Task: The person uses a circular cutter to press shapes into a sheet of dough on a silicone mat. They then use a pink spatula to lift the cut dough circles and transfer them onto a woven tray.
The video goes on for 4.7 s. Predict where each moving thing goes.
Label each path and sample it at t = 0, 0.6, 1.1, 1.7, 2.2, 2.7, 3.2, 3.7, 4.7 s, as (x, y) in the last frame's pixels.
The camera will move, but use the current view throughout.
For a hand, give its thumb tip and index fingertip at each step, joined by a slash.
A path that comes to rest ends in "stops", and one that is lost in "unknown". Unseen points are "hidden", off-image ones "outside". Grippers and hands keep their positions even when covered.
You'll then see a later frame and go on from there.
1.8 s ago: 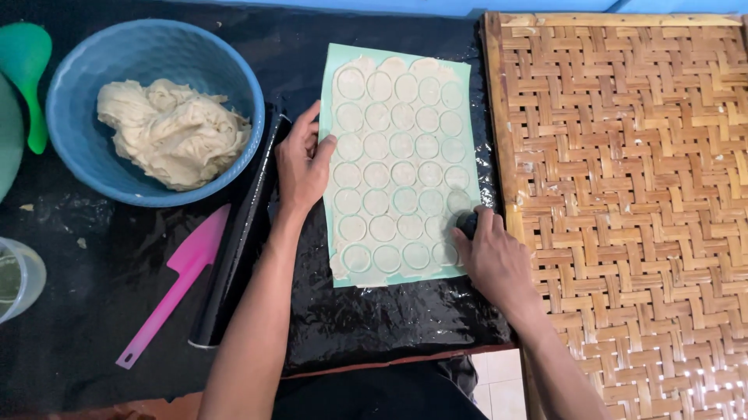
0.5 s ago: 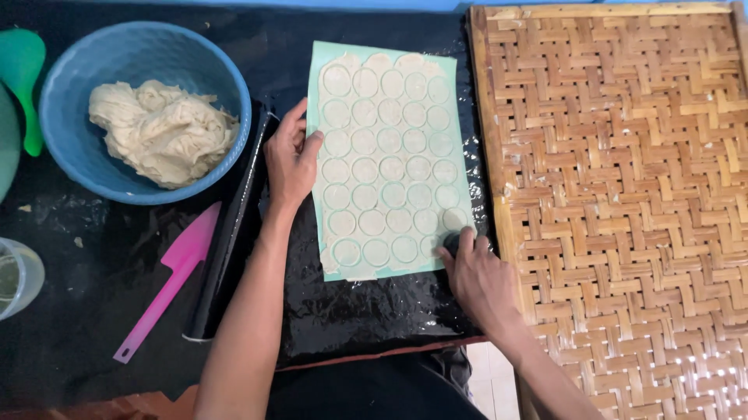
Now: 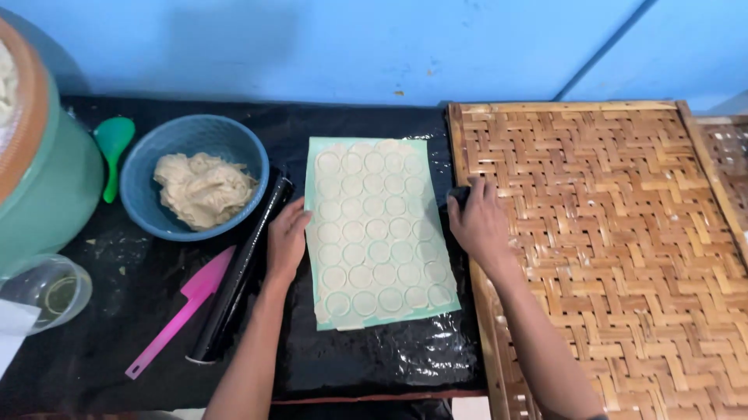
black circular cutter: (459, 196) (432, 168) (432, 168) hidden hidden hidden hidden hidden hidden
pink spatula: (191, 303) (191, 303) (192, 295) (425, 195) (489, 235) (463, 246) (451, 249) (447, 249) (439, 251)
green silicone mat with dough sheet: (378, 231) (375, 236) (379, 240) (383, 243) (429, 245) (430, 249) (440, 250) stops
cut dough circle: (330, 211) (330, 211) (330, 211) (330, 211) (330, 211) (330, 211) (330, 211) (330, 211) (402, 212)
left hand: (308, 214)/(309, 198) (307, 234)/(312, 221) (304, 245)/(311, 231) (308, 221)/(316, 212) (369, 209)/(379, 209) (368, 206)/(387, 197) stops
right hand: (450, 199)/(472, 182) (273, 271)/(257, 246) (142, 350)/(137, 340) (487, 230)/(485, 220) (527, 285)/(519, 273) (469, 290)/(468, 287) (459, 286)/(465, 264) (457, 283)/(461, 260) (452, 283)/(458, 268)

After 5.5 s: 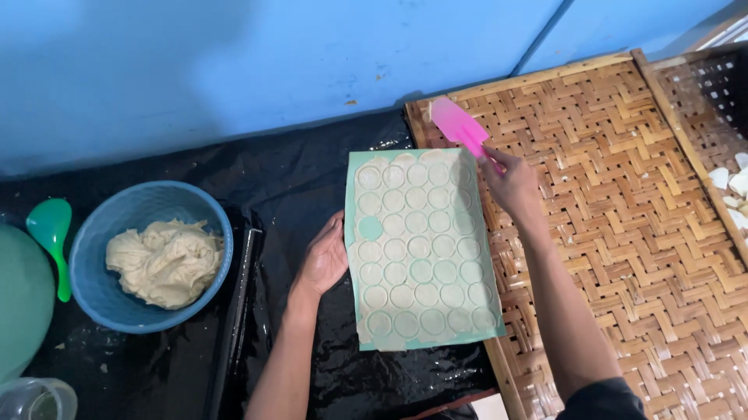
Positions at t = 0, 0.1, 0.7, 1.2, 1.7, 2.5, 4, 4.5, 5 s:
pink spatula: (470, 136) (466, 132) (484, 129) (415, 233) (413, 234) (408, 233) (471, 131) (428, 209) (410, 217)
cut dough circle: (369, 203) (369, 203) (369, 203) (369, 203) (369, 203) (355, 221) (430, 115) stops
right hand: (482, 160)/(489, 149) (478, 152)/(485, 144) (494, 159)/(496, 140) (435, 264)/(434, 242) (431, 264)/(429, 243) (427, 260)/(426, 241) (482, 157)/(486, 140) (446, 238)/(447, 217) (424, 246)/(423, 226)

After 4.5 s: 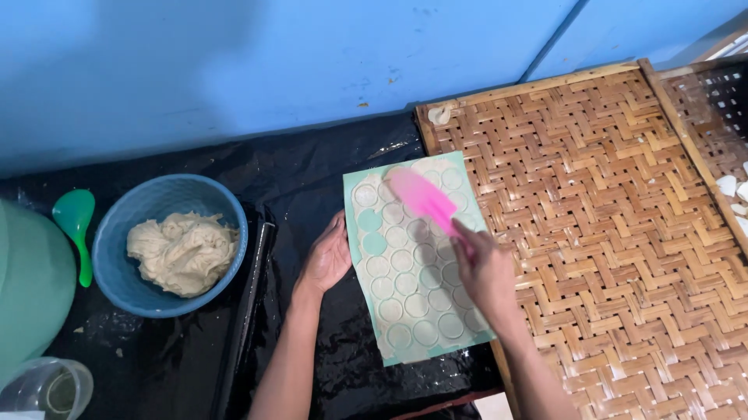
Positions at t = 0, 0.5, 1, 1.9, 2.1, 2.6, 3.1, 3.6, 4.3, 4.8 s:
pink spatula: (438, 210) (420, 218) (415, 217) (418, 218) (452, 186) (441, 191) (431, 216) (427, 214) (418, 212) (418, 221)
right hand: (456, 239)/(457, 218) (434, 246)/(433, 227) (432, 243)/(430, 225) (439, 244)/(436, 227) (466, 217)/(466, 201) (456, 217)/(462, 202) (445, 247)/(446, 223) (445, 246)/(444, 222) (442, 239)/(435, 216) (441, 247)/(438, 231)

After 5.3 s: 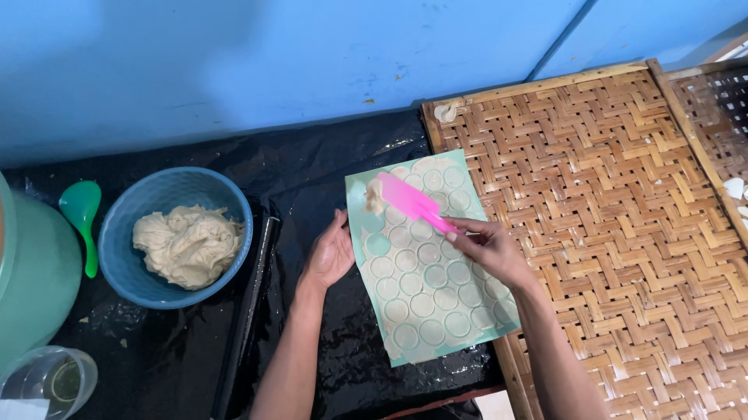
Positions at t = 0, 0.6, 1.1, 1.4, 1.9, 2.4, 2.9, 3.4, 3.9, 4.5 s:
pink spatula: (424, 210) (407, 263) (440, 219) (437, 216) (437, 213) (427, 221) (497, 141) (493, 136) (502, 148) (448, 235)
cut dough circle: (374, 196) (365, 215) stops
cut dough circle: (392, 189) (392, 189) (392, 189) (392, 189) (388, 192) (382, 203) (468, 110) (458, 112) stops
right hand: (448, 238)/(440, 224) (447, 282)/(428, 260) (457, 253)/(456, 231) (453, 247)/(451, 226) (455, 244)/(451, 222) (453, 249)/(447, 230) (505, 170)/(511, 158) (501, 160)/(505, 148) (507, 184)/(510, 160) (465, 266)/(466, 246)

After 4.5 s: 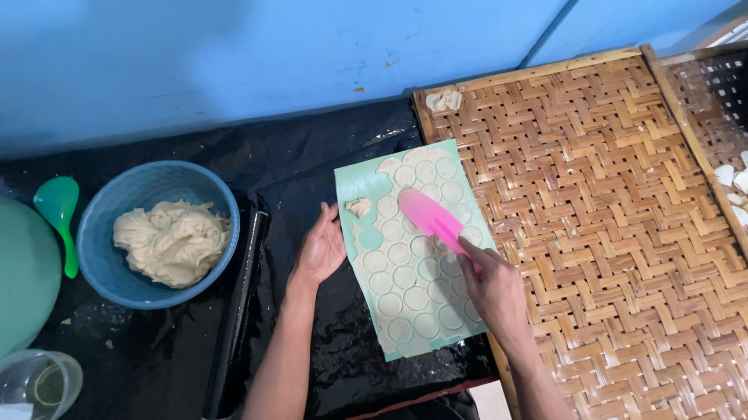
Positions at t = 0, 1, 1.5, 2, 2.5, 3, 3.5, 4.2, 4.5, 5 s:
pink spatula: (443, 226) (429, 226) (480, 158) (490, 123) (505, 134) (459, 203) (450, 202) (486, 161) (504, 121) (506, 125)
cut dough circle: (387, 207) (382, 205) (447, 127) (461, 96) stops
cut dough circle: (404, 176) (404, 176) (404, 176) (404, 176) (404, 176) (404, 176) (404, 176) (457, 125) (483, 91) (473, 97)
right hand: (460, 258)/(461, 238) (454, 256)/(448, 238) (492, 194)/(491, 183) (498, 150)/(504, 140) (509, 168)/(515, 149) (472, 237)/(475, 217) (464, 232)/(466, 214) (495, 197)/(496, 183) (510, 151)/(516, 140) (510, 149)/(517, 137)

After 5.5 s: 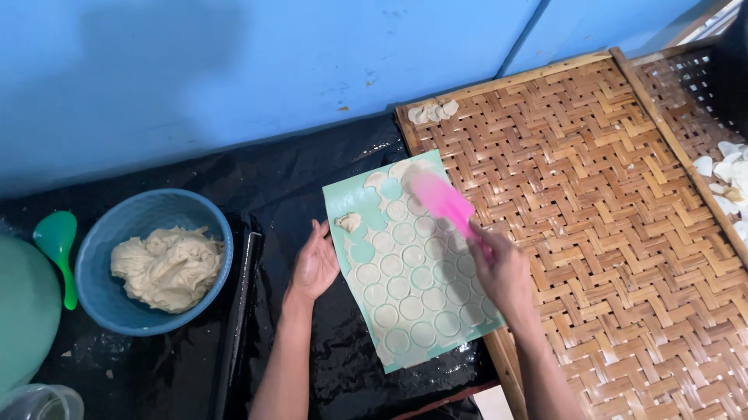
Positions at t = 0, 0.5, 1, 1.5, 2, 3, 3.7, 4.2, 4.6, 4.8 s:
pink spatula: (456, 210) (448, 229) (445, 228) (442, 229) (435, 230) (491, 126) (469, 207) (469, 229) (463, 226) (461, 225)
cut dough circle: (397, 210) (397, 210) (397, 210) (397, 210) (390, 208) (461, 102) stops
right hand: (472, 238)/(474, 219) (464, 260)/(465, 242) (459, 256)/(461, 237) (460, 256)/(459, 237) (461, 258)/(455, 243) (495, 149)/(502, 140) (484, 238)/(486, 218) (481, 262)/(484, 242) (478, 257)/(480, 238) (476, 253)/(477, 236)

